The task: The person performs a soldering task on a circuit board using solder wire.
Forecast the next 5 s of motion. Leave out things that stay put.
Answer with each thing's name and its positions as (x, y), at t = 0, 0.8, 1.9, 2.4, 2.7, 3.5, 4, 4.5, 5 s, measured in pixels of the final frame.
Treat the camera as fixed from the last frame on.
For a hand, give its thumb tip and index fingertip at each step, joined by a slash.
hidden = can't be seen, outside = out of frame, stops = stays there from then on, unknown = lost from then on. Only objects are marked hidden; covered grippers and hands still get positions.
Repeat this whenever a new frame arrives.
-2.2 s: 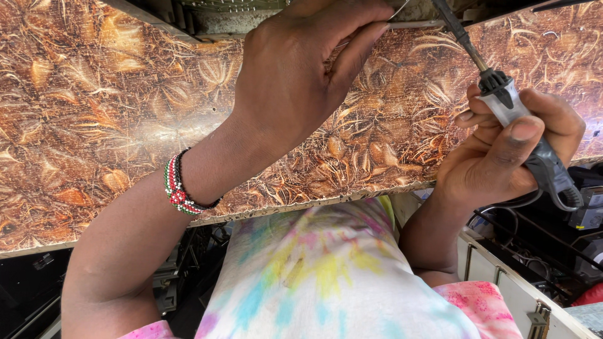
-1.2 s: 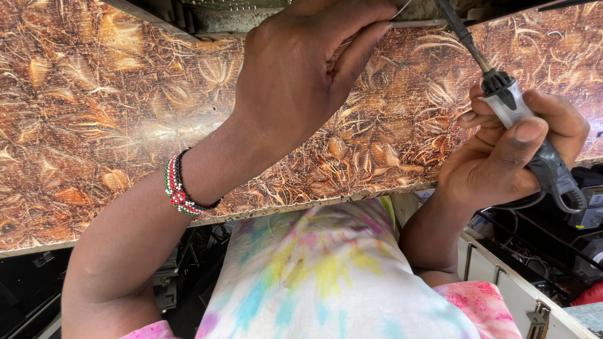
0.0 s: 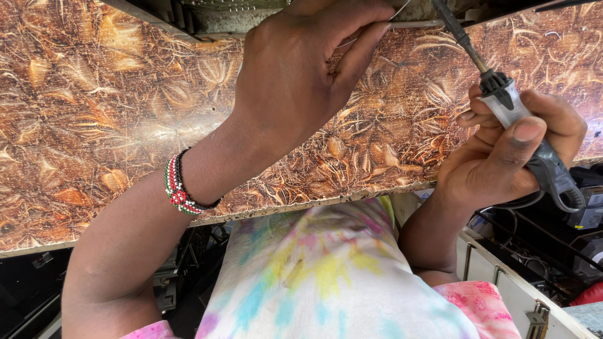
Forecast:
left hand: (381, 31)/(384, 16) (383, 30)/(386, 15) (385, 34)/(387, 16) (388, 27)/(392, 9) (388, 27)/(393, 8) (386, 28)/(386, 21) (385, 30)/(376, 35) stops
right hand: (529, 129)/(535, 106) (530, 126)/(533, 104) (532, 127)/(536, 104) (536, 127)/(537, 104) (534, 126)/(535, 103) (528, 126)/(532, 105) (510, 120)/(526, 113) (510, 126)/(525, 121) (507, 123)/(527, 115)

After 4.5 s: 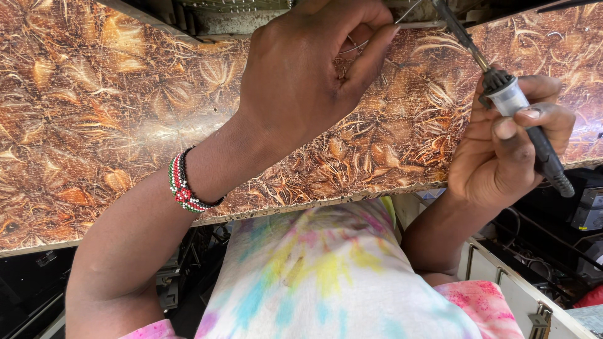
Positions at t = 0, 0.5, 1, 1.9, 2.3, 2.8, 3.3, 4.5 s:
grey and black soldering iron: (505, 95) (506, 92) (514, 96) (513, 91) (515, 91) (518, 90) (518, 89) (535, 112)
white spool of solder wire: (399, 20) (398, 20) (400, 20) (399, 20) (399, 19) (399, 20) (398, 21) (401, 36)
left hand: (385, 32)/(376, 40) (385, 30)/(376, 39) (388, 32)/(375, 39) (387, 31)/(377, 36) (387, 31)/(376, 37) (385, 32)/(374, 38) (386, 31)/(374, 38) (391, 46)/(378, 46)
right hand: (511, 127)/(527, 122) (508, 124)/(528, 116) (516, 125)/(534, 123) (515, 121)/(533, 116) (526, 121)/(537, 109) (535, 117)/(542, 100) (533, 117)/(540, 97) (576, 136)/(556, 118)

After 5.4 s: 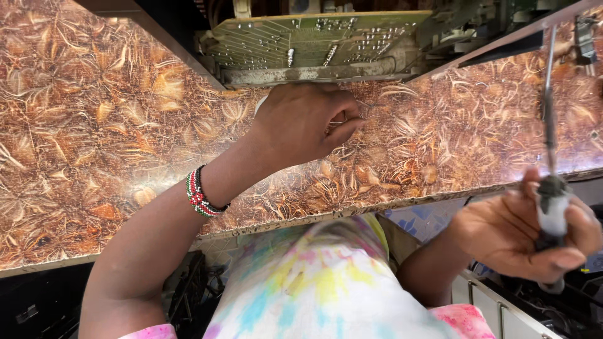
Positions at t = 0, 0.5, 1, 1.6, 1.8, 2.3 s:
grey and black soldering iron: (552, 202) (579, 153) (567, 144) (565, 139) (558, 136) (549, 139)
white spool of solder wire: (339, 122) (264, 102) (265, 111) (267, 122) (262, 118) (265, 125)
left hand: (360, 123)/(342, 122) (364, 121)/(350, 118) (346, 130)/(334, 110) (289, 127)/(287, 101) (283, 134)/(265, 104) (286, 138)/(268, 117)
right hand: (578, 265)/(562, 214) (586, 189)/(593, 162) (588, 191)/(579, 150) (575, 192)/(565, 138) (575, 188)/(532, 136) (573, 179)/(531, 141)

